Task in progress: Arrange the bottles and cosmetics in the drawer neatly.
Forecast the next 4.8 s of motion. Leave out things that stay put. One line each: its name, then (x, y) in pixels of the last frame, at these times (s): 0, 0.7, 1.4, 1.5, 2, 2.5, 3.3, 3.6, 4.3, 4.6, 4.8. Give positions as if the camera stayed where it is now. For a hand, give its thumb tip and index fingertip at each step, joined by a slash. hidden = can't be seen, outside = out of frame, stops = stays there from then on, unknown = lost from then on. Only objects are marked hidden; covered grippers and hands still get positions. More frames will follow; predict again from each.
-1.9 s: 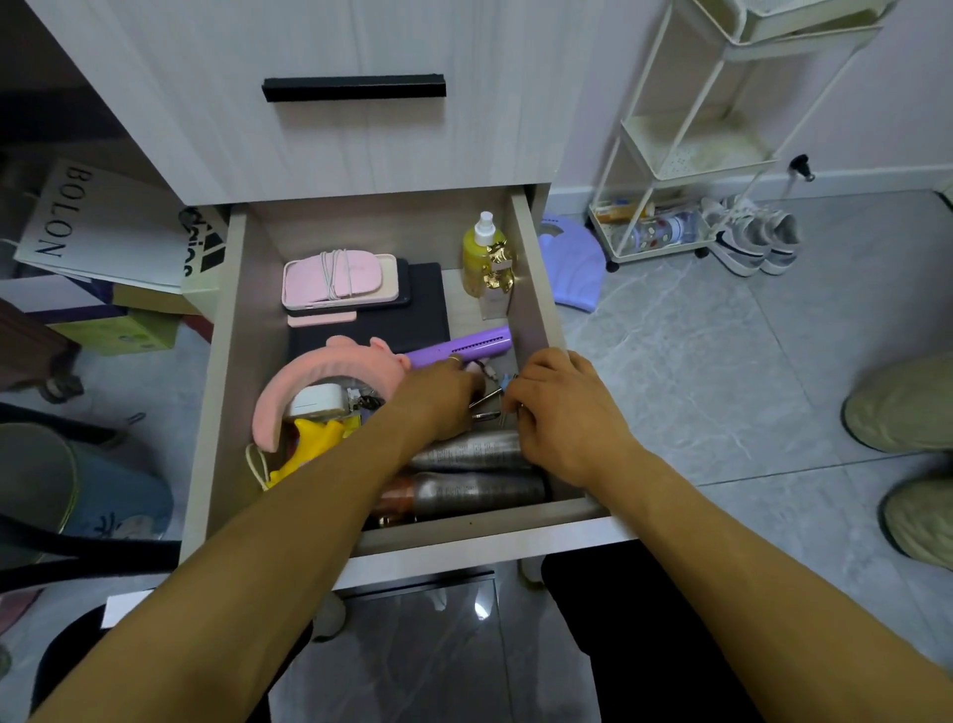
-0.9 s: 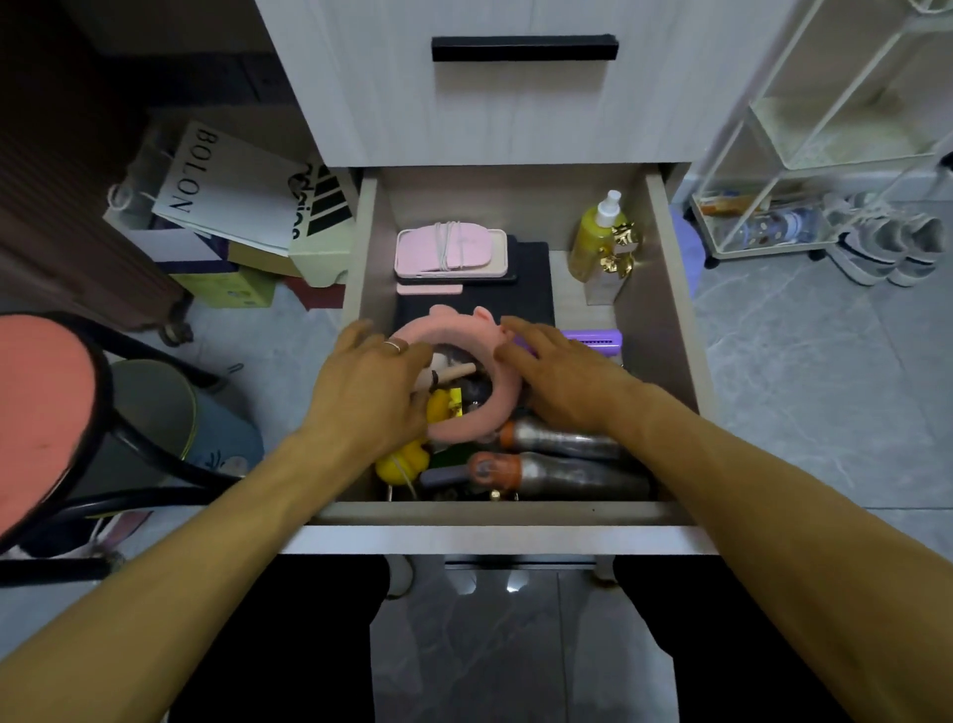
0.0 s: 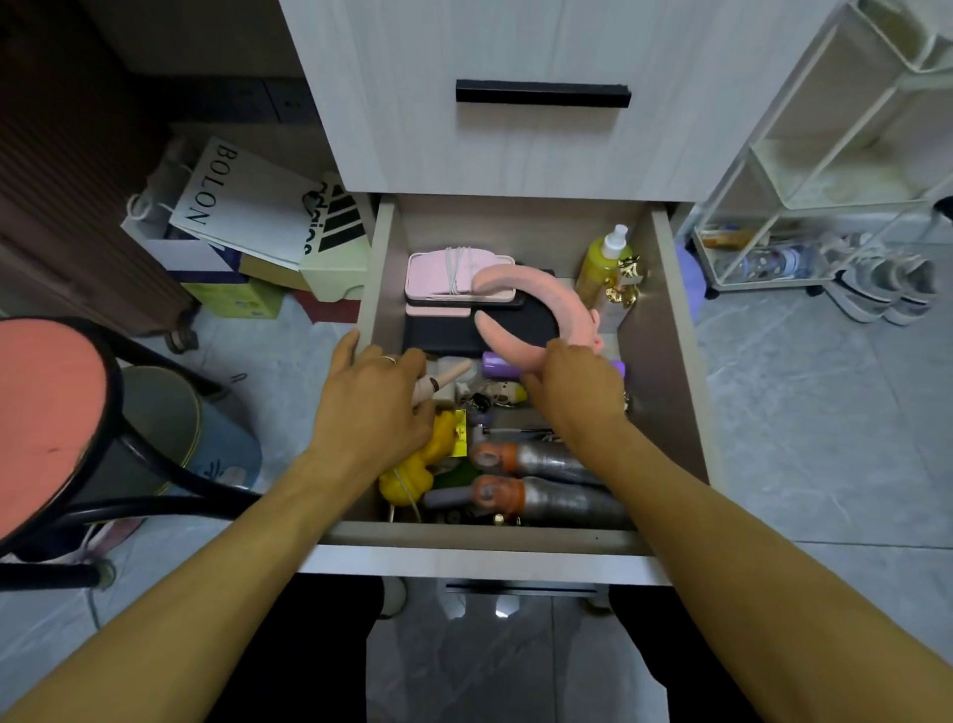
pink plush headband: (566, 310) (582, 325) stops
pale pink ribbed nail polish bottle: (438, 382) (425, 427) (435, 420) (441, 419) (485, 399) (487, 414) (498, 411) (520, 404) (574, 347) (599, 330) (619, 346)
small lavender bottle: hidden (483, 391) (507, 403) (514, 403) (498, 423) (497, 437) (508, 432) (529, 428) (574, 374) (586, 371) (593, 370)
black nail polish bottle: hidden hidden hidden hidden hidden hidden (458, 458) (469, 408) (507, 350) (561, 338) (585, 343)
left hand: (432, 392)/(418, 376) (409, 435)/(407, 417) (440, 422)/(427, 394) (444, 417)/(441, 391) (477, 401)/(483, 388) (473, 427)/(467, 404) (442, 438)/(447, 443) (439, 376)/(436, 415) (486, 327)/(488, 350) (552, 325)/(555, 324) (556, 359)/(567, 339)
right hand: (536, 370)/(552, 359) (477, 417)/(498, 415) (512, 415)/(509, 415) (529, 410)/(516, 401) (521, 416)/(508, 404) (509, 415)/(498, 418) (518, 411)/(512, 419) (536, 401)/(535, 415) (596, 351)/(583, 363) (612, 332)/(618, 340) (621, 357)/(620, 356)

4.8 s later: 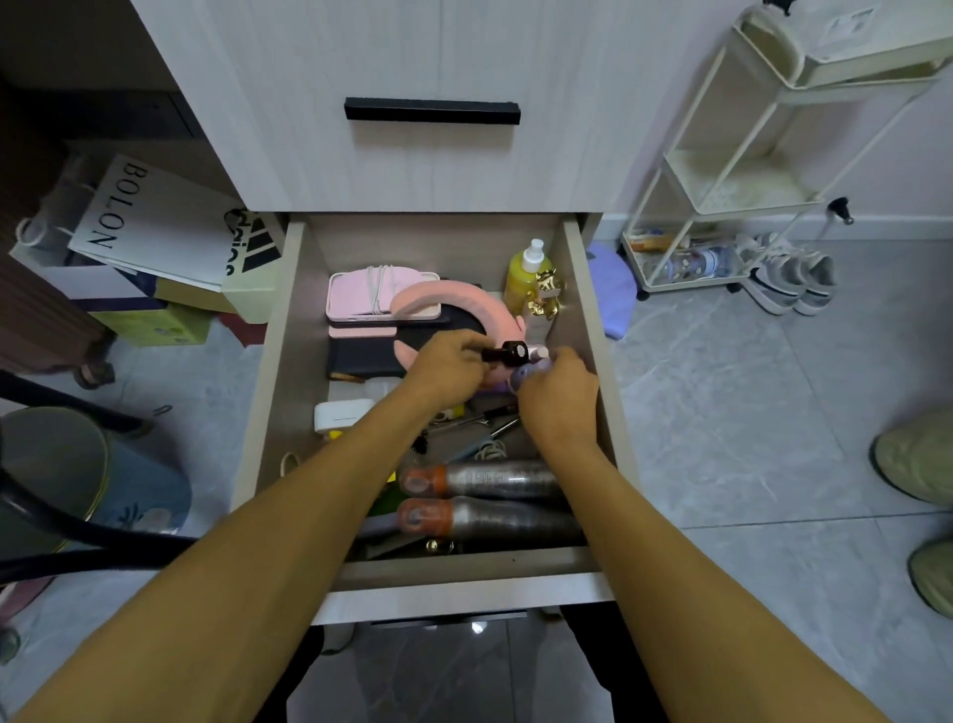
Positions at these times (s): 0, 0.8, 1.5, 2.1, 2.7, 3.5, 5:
small lavender bottle: (523, 379) (535, 435) stops
yellow plush toy: (317, 521) (317, 521) (319, 481) (400, 444) (417, 445) (446, 436) (446, 436)
left hand: (480, 371)/(491, 351) (336, 451)/(352, 415) (296, 437)/(308, 439) (332, 506)/(342, 488) (332, 524)/(349, 502) (380, 482)/(389, 466) (469, 529)/(471, 487)
right hand: (542, 366)/(542, 364) (407, 466)/(404, 434) (366, 492)/(353, 437) (430, 452)/(425, 435) (448, 444)/(450, 414) (518, 436)/(506, 428) (515, 530)/(506, 483)

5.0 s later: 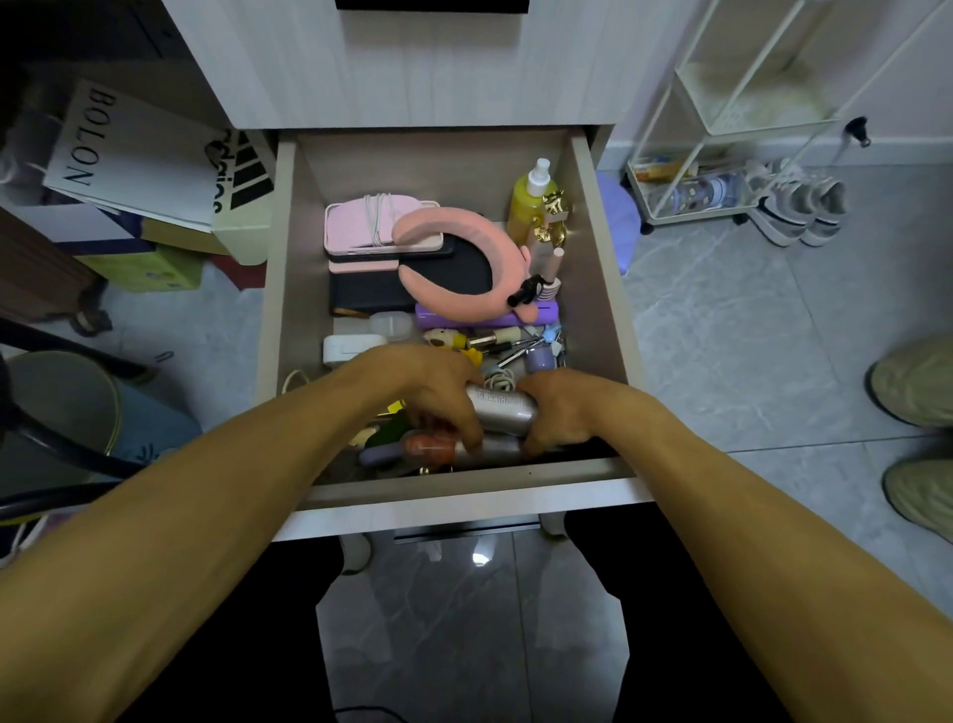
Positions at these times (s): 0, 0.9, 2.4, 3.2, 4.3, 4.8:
pink plush headband: (503, 265) (503, 265) (500, 251) (409, 366) (433, 359) (433, 359)
silver spray can with orange top: (494, 408) (430, 341) (477, 378) stops
silver spray can with orange top: (479, 449) (466, 389) (464, 418) stops
dark blue nail polish bottle with gold cap: hidden (475, 462) (590, 267) (522, 384) (509, 194) (517, 178)
left hand: (479, 450)/(478, 413) (398, 418)/(395, 378) (498, 316)/(486, 271) (412, 428)/(387, 463) (490, 221)/(483, 212) (497, 211)/(497, 211)
right hand: (522, 451)/(512, 408) (518, 440)/(495, 440) (578, 275)/(567, 267) (520, 323)/(508, 312) (576, 217)/(570, 200) (572, 241)/(563, 209)

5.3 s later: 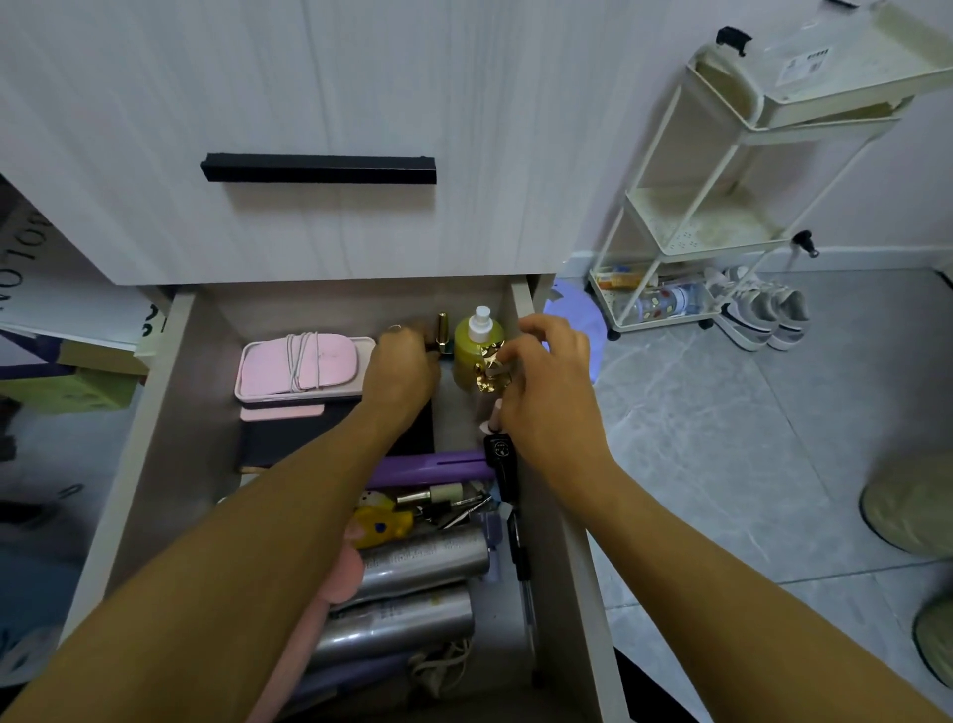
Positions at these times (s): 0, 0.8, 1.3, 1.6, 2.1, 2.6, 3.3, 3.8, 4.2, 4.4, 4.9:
pale pink ribbed nail polish bottle: (493, 419) (493, 419) (493, 419) (493, 419) (494, 417) (443, 378) (447, 355) (443, 349) (442, 352) stops
left hand: (431, 353)/(430, 352) (446, 352)/(446, 357) (452, 380)/(461, 378) (480, 392)/(479, 378) (496, 413)/(504, 401) (448, 361)/(457, 351) (444, 340)/(451, 326) (449, 368)/(435, 364) (448, 366)/(432, 380) (439, 378)/(440, 377) (476, 413)/(478, 409)
right hand: (518, 384)/(507, 361) (512, 384)/(505, 367) (523, 373)/(510, 357) (528, 374)/(508, 350) (527, 371)/(509, 352) (513, 366)/(508, 350) (511, 359)/(508, 346) (511, 360)/(508, 344) (513, 364)/(506, 346) (518, 373)/(508, 346) (525, 411)/(516, 379)

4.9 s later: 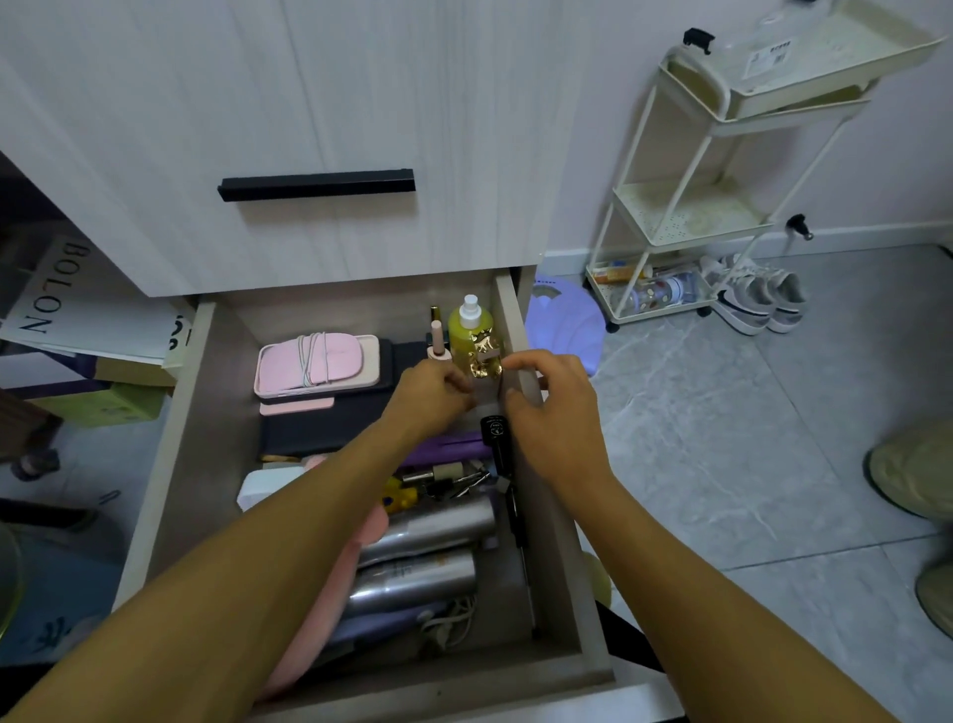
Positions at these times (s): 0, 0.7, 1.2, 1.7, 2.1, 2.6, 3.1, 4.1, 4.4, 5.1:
black nail polish bottle: (497, 438) (460, 436) (423, 449) (366, 452) (370, 448) (375, 448) (414, 415) (445, 369) (453, 369) (456, 374)
small cream bottle with silver cap: (438, 474) (438, 474) (438, 474) (427, 477) (422, 486) (440, 483) (461, 390) (476, 378) (477, 377) (469, 376)
left hand: (474, 400)/(475, 396) (463, 432)/(454, 415) (427, 442)/(430, 422) (384, 435)/(381, 429) (388, 434)/(381, 430) (388, 432)/(384, 426) (409, 424)/(404, 409) (444, 380)/(429, 382) (448, 375)/(440, 373) (445, 381)/(462, 360)
right hand: (513, 391)/(503, 363) (517, 404)/(504, 373) (503, 453)/(489, 434) (440, 473)/(425, 462) (418, 485)/(409, 482) (443, 480)/(440, 466) (460, 389)/(453, 382) (473, 374)/(472, 374) (473, 378)/(473, 375) (472, 373)/(479, 369)

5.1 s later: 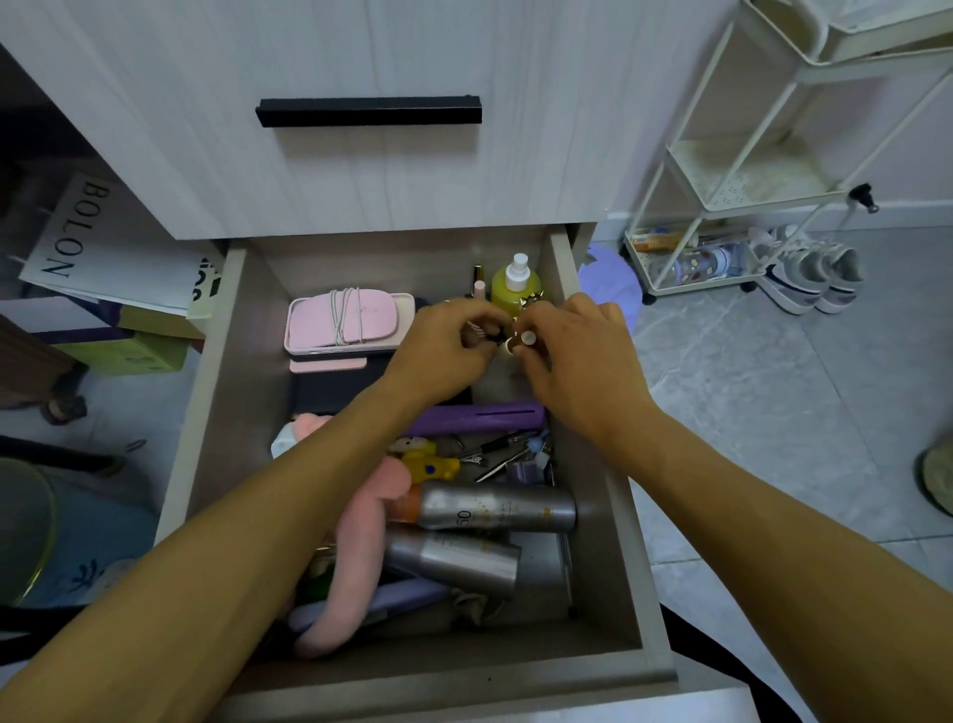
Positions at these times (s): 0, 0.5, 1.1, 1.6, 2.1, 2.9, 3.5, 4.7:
small lavender bottle: hidden hidden hidden hidden (535, 455) (493, 468) (475, 409) (484, 361)
small cream bottle with silver cap: (520, 341) (475, 328) stops
left hand: (486, 345)/(507, 323) (475, 342)/(473, 325) (476, 335)/(462, 335) (491, 399)/(492, 395) (538, 464)/(513, 447) (502, 434)/(487, 453) (473, 391)/(482, 424) (456, 380)/(462, 383)
right hand: (521, 338)/(528, 334) (542, 343)/(520, 325) (534, 346)/(520, 333) (530, 372)/(527, 371) (542, 392)/(526, 388) (546, 392)/(531, 388) (481, 439)/(487, 401) (511, 340)/(495, 328)

